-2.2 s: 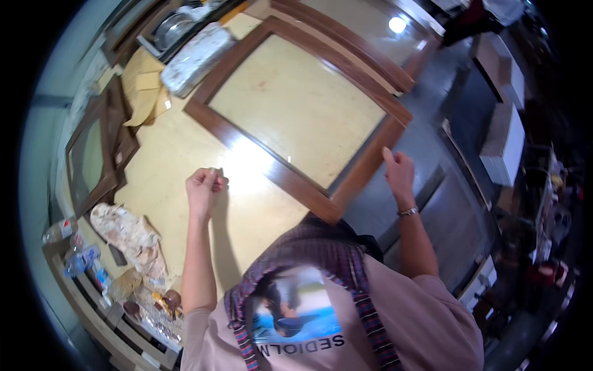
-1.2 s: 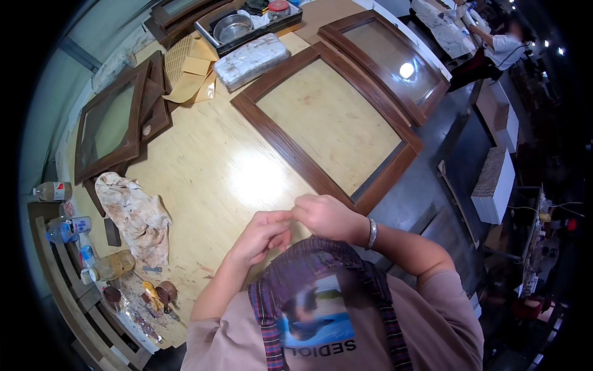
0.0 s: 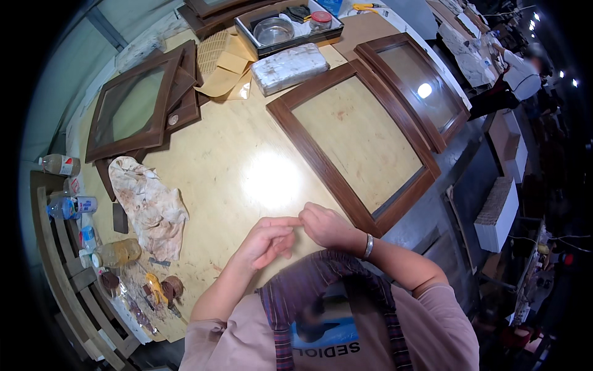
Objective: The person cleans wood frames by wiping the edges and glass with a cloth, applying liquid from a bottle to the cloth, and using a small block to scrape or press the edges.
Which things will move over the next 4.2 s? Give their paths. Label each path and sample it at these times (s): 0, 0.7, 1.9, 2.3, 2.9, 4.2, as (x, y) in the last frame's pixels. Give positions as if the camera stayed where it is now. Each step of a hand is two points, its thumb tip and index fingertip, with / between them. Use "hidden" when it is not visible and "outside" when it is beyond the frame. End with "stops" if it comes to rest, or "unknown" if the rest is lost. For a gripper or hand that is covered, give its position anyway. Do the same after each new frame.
yellow backing paper sheet: (223, 74) (223, 74) (221, 77) (256, 169) (294, 214) (351, 249)
left hand: (288, 228)/(302, 223) (284, 211)/(298, 208) (215, 98)/(216, 102) (251, 217)/(254, 222) (275, 212)/(269, 190) (334, 231)/(337, 228)
right hand: (307, 225)/(308, 223) (300, 208)/(302, 206) (295, 201)/(297, 200) (292, 143)/(277, 154) (303, 205)/(292, 190) (339, 213)/(339, 229)

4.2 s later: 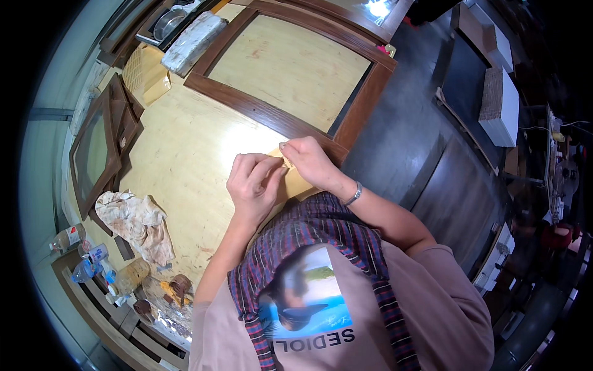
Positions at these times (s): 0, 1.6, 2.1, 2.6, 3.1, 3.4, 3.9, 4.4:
yellow backing paper sheet: (289, 176) (331, 191) (338, 183) (339, 186) (335, 198) (339, 195) (345, 198) (347, 197)
left hand: (277, 166)/(277, 160) (333, 128)/(332, 124) (332, 130)/(329, 125) (331, 137)/(331, 132) (325, 121)/(329, 117) (327, 120)/(332, 117) (331, 122)/(335, 116) (326, 120)/(328, 107)
right hand: (280, 145)/(291, 162) (331, 175)/(332, 182) (340, 167)/(334, 166) (334, 152)/(331, 154) (330, 167)/(327, 167) (336, 159)/(334, 143) (338, 158)/(330, 139) (339, 156)/(332, 138)

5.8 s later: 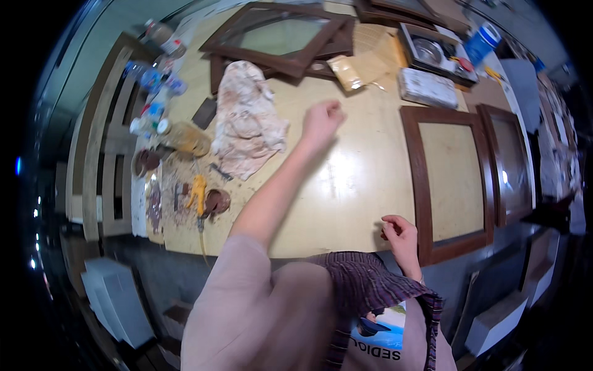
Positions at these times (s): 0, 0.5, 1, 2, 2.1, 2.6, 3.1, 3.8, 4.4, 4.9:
small gray-brown block: (183, 188) (183, 188) (153, 198) (282, 198) (298, 204) (406, 250) (468, 261) (464, 259) (453, 263) (427, 273)
stained white cloth: (255, 134) (255, 134) (255, 134) (255, 134) (255, 134) (250, 116) (352, 186) (346, 184) (343, 180) (340, 179)
left hand: (341, 115)/(335, 107) (178, 193)/(175, 193) (161, 199)/(153, 196) (273, 198)/(289, 195) (292, 203)/(306, 202) (263, 127)/(251, 116) (369, 188)/(369, 178) stops
right hand: (385, 224)/(382, 220) (354, 218)/(352, 216) (334, 238)/(335, 237) (294, 205)/(290, 190) (304, 207)/(300, 193) (399, 253)/(405, 243) (466, 260)/(470, 258) (460, 255)/(466, 255) (445, 260)/(452, 261) (415, 269)/(424, 268)

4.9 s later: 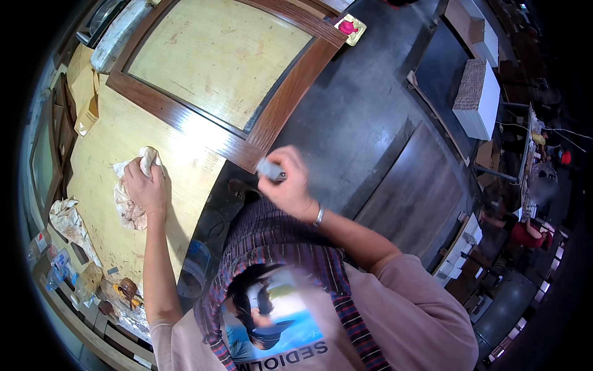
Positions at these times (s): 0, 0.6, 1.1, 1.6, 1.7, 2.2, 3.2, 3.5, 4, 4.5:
small gray-brown block: (270, 170) (217, 176) (123, 299) (118, 319) hidden hidden hidden hidden hidden hidden
stained white cloth: (133, 190) (147, 179) (132, 200) (145, 181) (146, 188) (320, 136) (292, 133) (284, 138) (266, 184) (261, 152)
left hand: (150, 164)/(141, 159) (164, 188)/(138, 168) (125, 289)/(121, 292) (122, 308)/(119, 313) (112, 306)/(106, 308) (176, 116)/(175, 105) unknown
right hand: (265, 172)/(272, 162) (218, 185)/(215, 168) (156, 230)/(150, 222) (148, 196)/(141, 194) (148, 194)/(142, 193) (335, 100)/(338, 97) (289, 108)/(292, 111) (280, 119)/(286, 125) (262, 155)/(259, 150) (284, 24)/(303, 11)

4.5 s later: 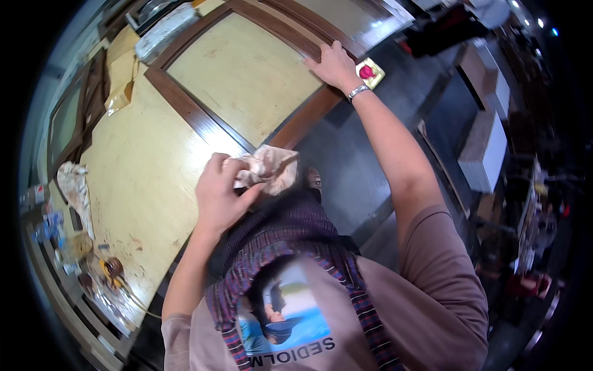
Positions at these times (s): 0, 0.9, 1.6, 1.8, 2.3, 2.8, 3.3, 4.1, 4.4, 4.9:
stained white cloth: (269, 170) (281, 159) (280, 174) (289, 152) (296, 181) (299, 175) (312, 118) (315, 111) (308, 129) (299, 198)
left hand: (254, 179)/(248, 165) (297, 143)/(290, 135) (281, 175)/(282, 164) (296, 156)/(297, 142) (261, 191)/(263, 178) (303, 184)/(282, 170) (301, 141)/(305, 120) (318, 115)/(324, 90) (318, 127)/(318, 107) (261, 200)/(274, 180)
right hand: (307, 63)/(324, 53) (294, 59)/(307, 50) (295, 58)/(307, 49) (293, 59)/(305, 50) (308, 122)/(304, 102) (304, 177)/(300, 179) (297, 59)/(309, 46) (296, 59)/(307, 50) (295, 59)/(306, 51) (298, 82)/(300, 75)

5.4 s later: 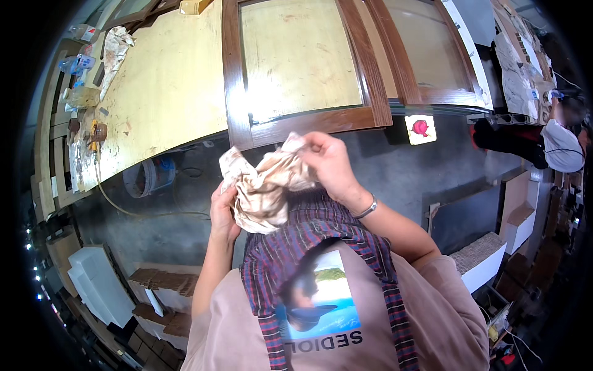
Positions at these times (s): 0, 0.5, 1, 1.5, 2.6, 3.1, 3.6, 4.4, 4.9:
stained white cloth: (264, 185) (317, 162) (337, 157) (301, 137) (305, 188) (307, 133) (320, 124) (290, 141) (275, 145)
left hand: (232, 184)/(240, 170) (253, 192)/(252, 185) (275, 167)/(280, 170) (262, 141)/(273, 149) (290, 170)/(300, 153) (317, 142)/(333, 127) (335, 141)/(347, 125) (299, 148)/(312, 129) (267, 146)/(269, 124)
right hand: (301, 151)/(298, 143) (351, 128)/(349, 111) (379, 131)/(379, 110) (339, 152)/(346, 144) (347, 134)/(340, 132) (355, 67)/(372, 68) (353, 67)/(370, 69) (354, 69)/(371, 70) (349, 67)/(359, 54)

